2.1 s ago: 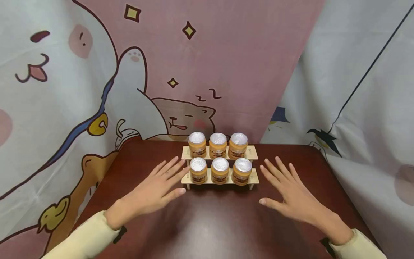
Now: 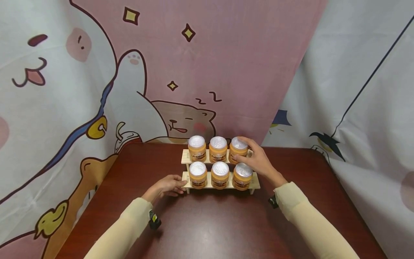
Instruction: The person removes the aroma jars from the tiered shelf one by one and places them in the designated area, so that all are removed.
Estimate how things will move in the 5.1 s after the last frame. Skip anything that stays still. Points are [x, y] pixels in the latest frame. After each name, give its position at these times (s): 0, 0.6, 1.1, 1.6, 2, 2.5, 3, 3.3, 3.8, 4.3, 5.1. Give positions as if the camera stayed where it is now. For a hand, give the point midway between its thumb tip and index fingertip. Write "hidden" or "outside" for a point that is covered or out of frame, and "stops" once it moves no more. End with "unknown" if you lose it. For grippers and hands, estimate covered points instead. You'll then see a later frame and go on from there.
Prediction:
orange aroma jar with silver-white top: [238, 150] [245, 146] [257, 141] [267, 140] [273, 142] [275, 146] [276, 152] [274, 156] [271, 160] stops
right hand: [241, 148] [248, 142] [260, 137] [270, 136] [276, 139] [279, 143] [280, 149] [278, 153] [275, 157] [273, 159] [273, 160]

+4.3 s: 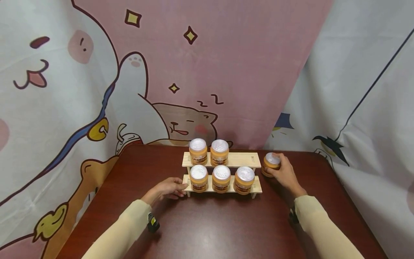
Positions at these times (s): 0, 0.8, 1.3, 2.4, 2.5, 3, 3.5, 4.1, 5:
right hand: [275, 162] [275, 164] [275, 164] [242, 140] [234, 143] [221, 150] [220, 152] [221, 153] [224, 148]

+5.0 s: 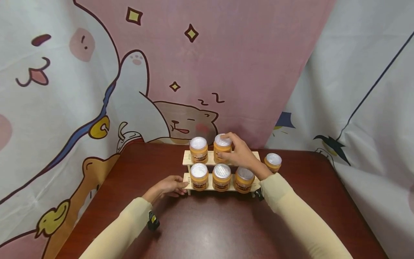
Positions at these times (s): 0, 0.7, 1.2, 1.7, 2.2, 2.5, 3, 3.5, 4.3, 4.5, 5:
orange aroma jar with silver-white top: [223, 147] [234, 141] [251, 138] [264, 140] [276, 140] [284, 140] [296, 143] [302, 148] [303, 155] [300, 158] [297, 162]
right hand: [225, 147] [236, 139] [253, 136] [267, 137] [279, 136] [288, 136] [300, 139] [307, 144] [308, 151] [306, 154] [301, 159]

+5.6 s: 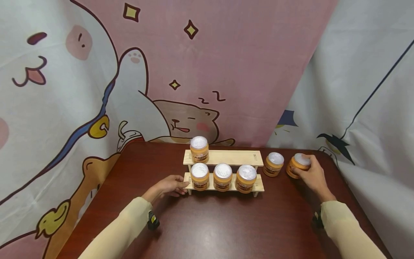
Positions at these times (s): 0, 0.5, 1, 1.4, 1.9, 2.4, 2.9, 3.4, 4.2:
right hand: [304, 162] [303, 163] [303, 164] [303, 164] [318, 147] [276, 115] [226, 124] [203, 141] [200, 149]

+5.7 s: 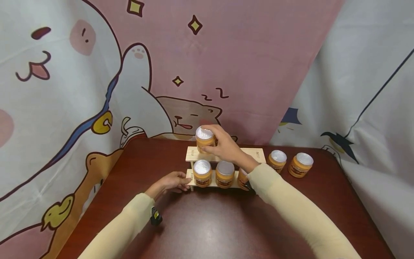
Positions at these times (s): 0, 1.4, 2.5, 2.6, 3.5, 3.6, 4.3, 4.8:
orange aroma jar with silver-white top: [206, 140] [258, 138] [292, 149] [293, 150] [298, 162] [298, 162] [293, 173] [288, 176]
right hand: [206, 138] [261, 135] [296, 146] [298, 147] [302, 159] [302, 160] [298, 171] [292, 174]

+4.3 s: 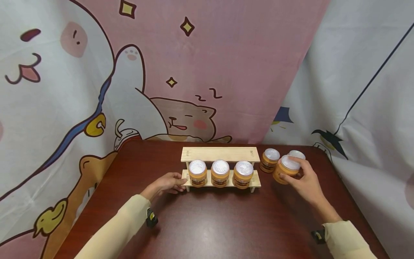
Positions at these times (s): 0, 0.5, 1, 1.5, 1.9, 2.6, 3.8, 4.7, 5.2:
orange aroma jar with silver-white top: [286, 170] [281, 174] [276, 176] [274, 177] [273, 177] [272, 179] stops
right hand: [290, 168] [285, 171] [280, 174] [278, 175] [277, 175] [276, 177] [274, 179] [274, 180] [274, 175]

